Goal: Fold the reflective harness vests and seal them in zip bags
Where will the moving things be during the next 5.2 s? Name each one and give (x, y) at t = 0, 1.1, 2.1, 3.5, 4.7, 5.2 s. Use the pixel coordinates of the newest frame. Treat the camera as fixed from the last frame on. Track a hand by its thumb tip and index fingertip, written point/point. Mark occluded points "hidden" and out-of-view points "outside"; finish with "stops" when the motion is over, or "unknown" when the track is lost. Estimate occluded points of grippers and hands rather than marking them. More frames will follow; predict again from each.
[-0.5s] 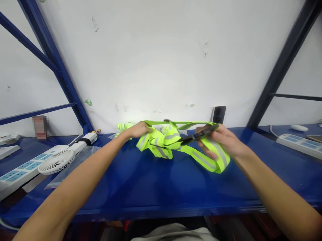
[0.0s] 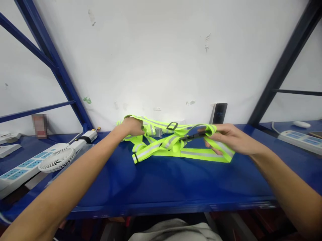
neon yellow reflective harness vest with black buckle: (174, 139) (193, 127) (187, 130) (184, 117) (153, 133) (153, 124)
left hand: (143, 132)/(141, 129) (149, 134)/(146, 131) (167, 146)/(168, 130) unknown
right hand: (208, 137)/(207, 146) (238, 95)/(237, 97) (212, 109)/(205, 107) (186, 88)/(194, 88) (178, 120)/(181, 104) (188, 100)/(185, 99)

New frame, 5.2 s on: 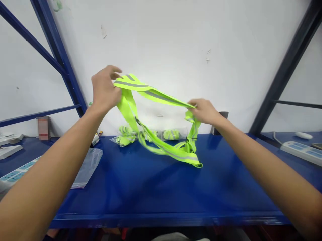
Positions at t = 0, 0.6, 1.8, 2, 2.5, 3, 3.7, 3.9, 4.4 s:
neon yellow reflective harness vest with black buckle: (156, 131) (175, 142) (159, 167) (160, 166) (165, 166) (169, 166) (170, 166) (174, 160) (159, 151)
left hand: (128, 85)/(125, 78) (152, 127)/(152, 109) (166, 116)/(171, 111) (165, 115)/(162, 122) (165, 124)/(156, 132) (168, 129)/(159, 132) (179, 139)/(180, 132) (182, 148)/(173, 150) unknown
right hand: (191, 108)/(188, 108) (188, 102)/(189, 104) (168, 146)/(172, 144) (177, 138)/(184, 141) (173, 144)/(169, 127) (183, 125)/(174, 130) (175, 121)/(173, 129) (173, 124)/(177, 124) (178, 146)/(186, 149)

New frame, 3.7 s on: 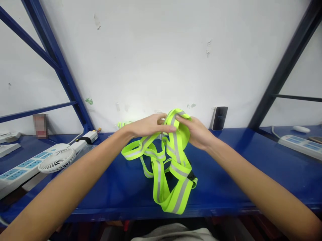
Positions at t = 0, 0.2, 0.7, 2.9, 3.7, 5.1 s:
neon yellow reflective harness vest with black buckle: (169, 161) (173, 155) (158, 147) (161, 132) (150, 140) (172, 160)
left hand: (178, 134)/(179, 127) (181, 142)/(171, 145) unknown
right hand: (174, 116)/(171, 124) (172, 119)/(176, 119) (177, 141)/(184, 143) (190, 115)/(186, 117) (155, 161)/(161, 164) (189, 134)/(184, 136)

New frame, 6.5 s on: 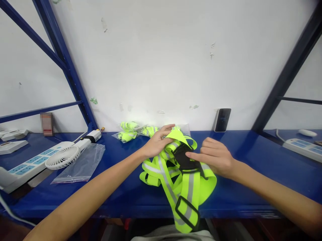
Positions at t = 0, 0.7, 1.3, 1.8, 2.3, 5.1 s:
neon yellow reflective harness vest with black buckle: (181, 171) (177, 168) (195, 149) (183, 144) (188, 138) (187, 147)
left hand: (176, 139)/(179, 139) (175, 134)/(182, 135) (168, 113)/(175, 101) (159, 104)/(153, 78) (157, 112)/(161, 100) (169, 192)/(166, 179)
right hand: (196, 156)/(185, 157) (194, 150)/(182, 139) unknown

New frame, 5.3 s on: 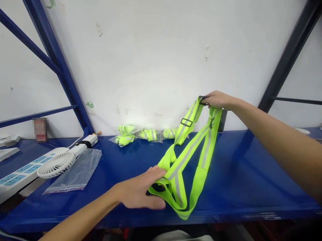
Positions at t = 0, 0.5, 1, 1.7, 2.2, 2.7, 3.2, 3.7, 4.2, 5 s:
neon yellow reflective harness vest with black buckle: (189, 154) (187, 170) (174, 143) (181, 167) (180, 165) (172, 141) (188, 148) (188, 123) (194, 104) (196, 114)
left hand: (167, 206)/(170, 184) (169, 211)/(170, 202) (134, 138)/(129, 134) (139, 188)/(150, 195) (142, 157)/(145, 160) (113, 149)/(119, 141) (140, 157)/(147, 153) (173, 181)/(177, 159) (167, 168)/(167, 167) (157, 140)/(155, 127)
right hand: (200, 104)/(202, 106) (199, 110)/(199, 112) (201, 124)/(196, 124) (202, 135)/(197, 131) (200, 143)/(192, 137) (220, 117)/(218, 119) (206, 104)/(203, 106) (212, 66)/(210, 67) (220, 34)/(214, 29) (204, 64)/(199, 59)

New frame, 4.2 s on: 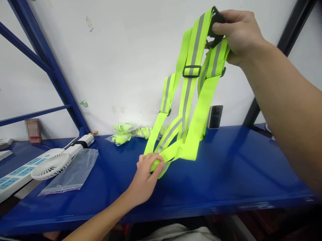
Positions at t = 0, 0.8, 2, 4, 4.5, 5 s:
neon yellow reflective harness vest with black buckle: (189, 100) (192, 110) (166, 126) (176, 127) (174, 127) (169, 125)
left hand: (163, 165)/(164, 164) (152, 138)/(150, 125) (158, 105)/(158, 95) (158, 100)/(160, 96) unknown
right hand: (214, 27)/(208, 23) (198, 59)/(193, 54) (170, 95)/(176, 93) (188, 84)/(188, 86) (186, 85)/(190, 90) (175, 84)/(183, 90)

